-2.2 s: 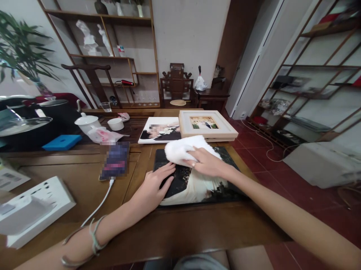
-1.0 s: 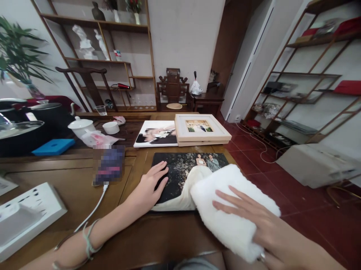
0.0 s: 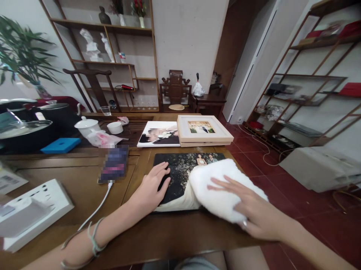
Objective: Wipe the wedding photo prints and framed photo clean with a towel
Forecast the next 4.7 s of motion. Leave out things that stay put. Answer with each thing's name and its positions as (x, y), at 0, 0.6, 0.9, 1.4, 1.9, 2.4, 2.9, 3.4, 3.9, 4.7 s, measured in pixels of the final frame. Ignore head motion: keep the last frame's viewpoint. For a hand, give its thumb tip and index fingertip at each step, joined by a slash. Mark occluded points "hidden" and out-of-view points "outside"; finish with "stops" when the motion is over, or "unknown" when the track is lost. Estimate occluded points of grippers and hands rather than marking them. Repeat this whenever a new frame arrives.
white folded towel: (226, 191) (220, 182) (213, 183) (210, 184) (203, 156) (207, 200) (202, 155) (204, 182) (206, 165) (197, 157)
right hand: (240, 218)/(235, 225) (226, 209)/(218, 212) (223, 211)/(213, 212) (212, 217)/(204, 216) (198, 171)/(195, 167) (215, 238)/(201, 235) (202, 170)/(195, 167) (215, 209)/(197, 207) (212, 186)/(200, 186) (196, 175)/(184, 171)

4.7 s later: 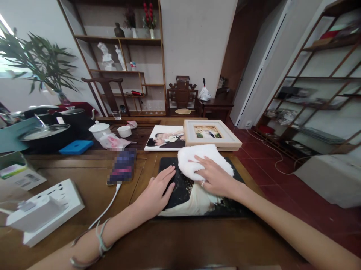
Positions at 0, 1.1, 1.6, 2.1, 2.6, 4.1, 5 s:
white folded towel: (203, 163) (213, 194) (201, 161) (191, 203) (205, 163) (236, 210) (231, 206)
left hand: (173, 184)/(179, 173) (172, 184)/(177, 173) (173, 183)/(178, 172) (165, 169)/(170, 163) (176, 185)/(182, 179) (177, 183)/(179, 174) (176, 184)/(179, 174)
right hand: (203, 181)/(190, 176) (214, 229)/(195, 220) (193, 176)/(186, 171) (203, 245)/(181, 235) (195, 169)/(195, 171) (253, 247)/(221, 232) (249, 242)/(233, 241)

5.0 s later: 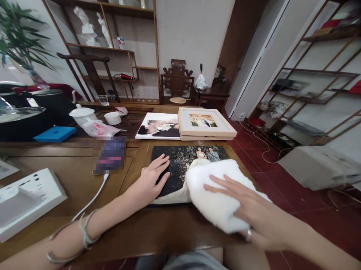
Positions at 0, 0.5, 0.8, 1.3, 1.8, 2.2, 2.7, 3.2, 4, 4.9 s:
white folded towel: (223, 193) (217, 159) (216, 194) (207, 155) (199, 163) (199, 165) (194, 158) (199, 177) (180, 176) (172, 147)
left hand: (168, 173)/(171, 163) (168, 173)/(171, 163) (168, 173)/(171, 163) (168, 173)/(170, 163) (165, 171)/(171, 162) (165, 172)/(172, 163) (165, 171)/(172, 161) (165, 172)/(172, 162) (154, 156)/(160, 147) (169, 173)/(178, 171)
right hand: (239, 225)/(224, 225) (218, 176)/(209, 173) (230, 228)/(212, 224) (206, 174)/(193, 168) (200, 185)/(185, 178) (197, 188)/(183, 184) (191, 178)/(179, 172) (193, 206)/(184, 200) (179, 209)/(168, 201) (160, 157)/(155, 156)

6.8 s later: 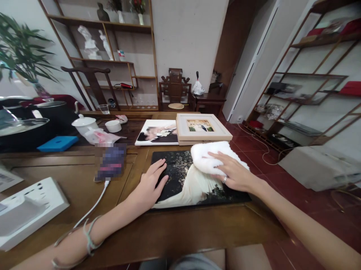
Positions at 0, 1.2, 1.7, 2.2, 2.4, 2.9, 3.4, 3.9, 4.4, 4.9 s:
white folded towel: (217, 159) (221, 202) (200, 154) (202, 186) (194, 157) (204, 200) (187, 151) (198, 203) (192, 158) (206, 180)
right hand: (213, 175)/(210, 173) (230, 243)/(220, 234) (194, 166)/(190, 161) (204, 217)/(190, 209) (186, 171)/(182, 165) (207, 240)/(186, 230) (180, 162)/(173, 160) (201, 247)/(184, 235) (181, 172)/(175, 169) (207, 205)/(195, 200)

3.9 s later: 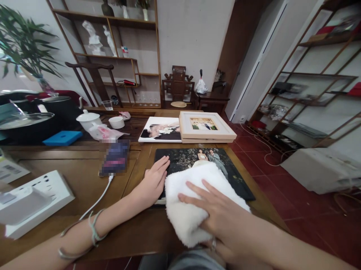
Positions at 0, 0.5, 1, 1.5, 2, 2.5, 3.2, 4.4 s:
white folded towel: (202, 200) (196, 156) (211, 177) (180, 149) (218, 151) (224, 152) (222, 165) (213, 154)
left hand: (166, 172)/(173, 163) (163, 165)/(168, 153) (166, 167)/(165, 151) (170, 174)/(177, 168) (170, 172)/(176, 166) (173, 175)/(173, 162) (173, 175)/(174, 163) (170, 173)/(174, 163)
right hand: (204, 244)/(188, 232) (185, 169)/(178, 166) (211, 203)/(198, 198) (169, 157)/(167, 157) (217, 162)/(213, 157) (227, 165)/(212, 160) (230, 183)/(219, 184) (207, 169)/(200, 165)

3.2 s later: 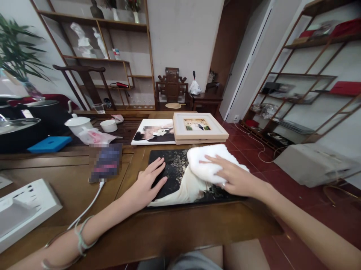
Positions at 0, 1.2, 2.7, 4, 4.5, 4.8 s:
white folded towel: (214, 164) (206, 154) (190, 152) (186, 198) (201, 154) (170, 153)
left hand: (166, 177)/(167, 165) (163, 175)/(167, 165) (161, 175)/(167, 165) (155, 167)/(160, 156) (169, 181)/(173, 173) (168, 181)/(172, 177)
right hand: (223, 182)/(212, 184) (200, 170)/(193, 166) (180, 166)/(175, 161) (188, 243)/(171, 229) (189, 159)/(188, 163) (155, 163)/(154, 164)

